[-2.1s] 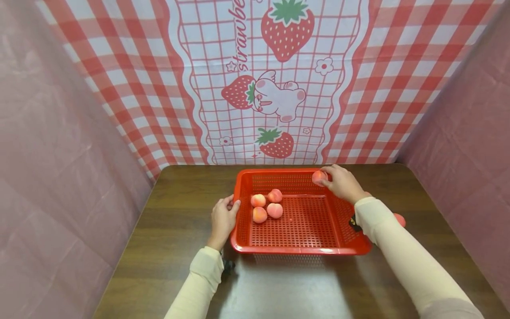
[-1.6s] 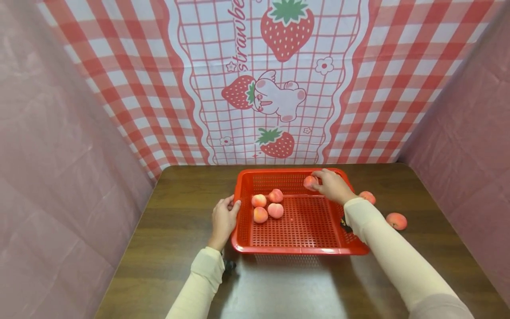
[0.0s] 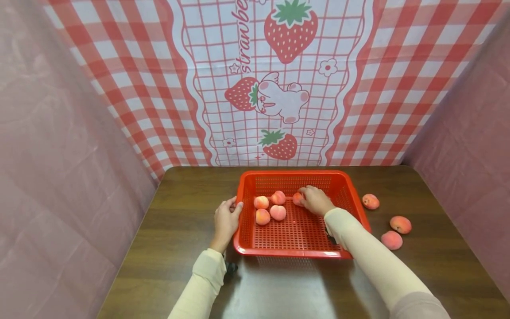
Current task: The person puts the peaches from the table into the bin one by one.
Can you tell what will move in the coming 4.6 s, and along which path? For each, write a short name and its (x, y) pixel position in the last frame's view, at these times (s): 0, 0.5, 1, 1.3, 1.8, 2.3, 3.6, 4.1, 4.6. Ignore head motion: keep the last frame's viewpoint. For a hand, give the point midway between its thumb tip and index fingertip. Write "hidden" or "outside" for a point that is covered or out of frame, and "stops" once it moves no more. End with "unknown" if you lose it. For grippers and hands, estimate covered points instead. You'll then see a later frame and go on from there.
right hand: (302, 195) (302, 193) (301, 193) (302, 193) (304, 194) (306, 191) (317, 177) (324, 171) (337, 169)

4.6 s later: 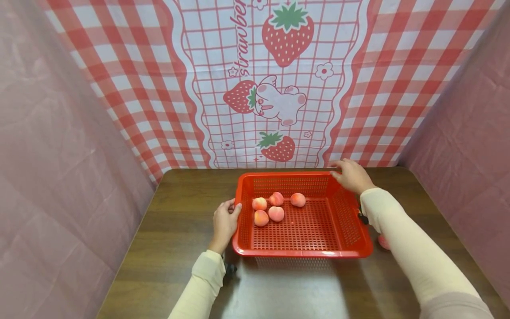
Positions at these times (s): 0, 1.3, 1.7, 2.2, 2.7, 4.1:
right hand: (334, 170) (363, 184) (367, 190) (368, 196) (368, 197) (370, 193)

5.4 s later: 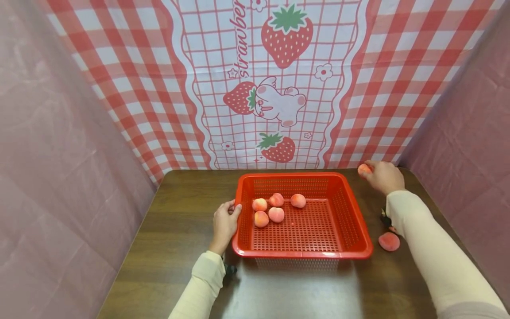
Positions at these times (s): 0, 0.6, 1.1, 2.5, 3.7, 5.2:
orange peach with stem mark: (365, 170) (355, 168) (347, 170) (330, 181) (320, 196) (316, 202)
right hand: (365, 167) (355, 164) (348, 168) (330, 178) (322, 191) (319, 199)

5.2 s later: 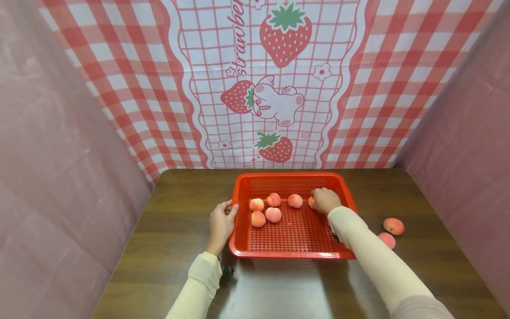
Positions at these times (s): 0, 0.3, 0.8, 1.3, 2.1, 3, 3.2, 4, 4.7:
right hand: (316, 199) (317, 200) (317, 198) (316, 195) (316, 194) (316, 186) (317, 186) (323, 181) (333, 177)

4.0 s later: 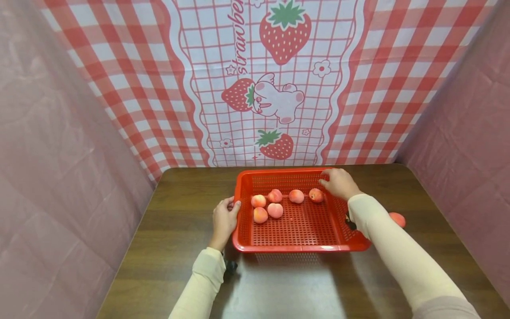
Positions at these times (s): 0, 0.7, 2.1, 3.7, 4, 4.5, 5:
right hand: (324, 177) (334, 173) (364, 182) (398, 214) stops

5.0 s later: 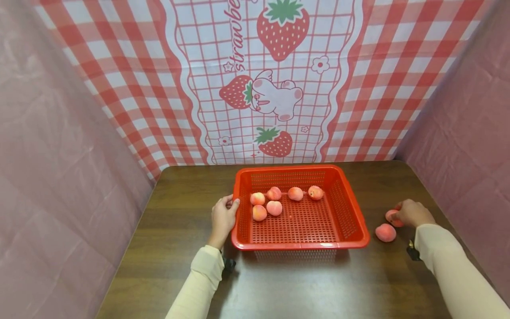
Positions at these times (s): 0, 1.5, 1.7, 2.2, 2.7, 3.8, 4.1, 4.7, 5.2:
oval pink-orange peach: (395, 218) (394, 217) (394, 214) (394, 206) (395, 198) (391, 182) (389, 179) (379, 175) (368, 171)
right hand: (395, 214) (394, 213) (395, 210) (397, 201) (397, 193) (393, 175) (389, 172) (380, 169) (368, 165)

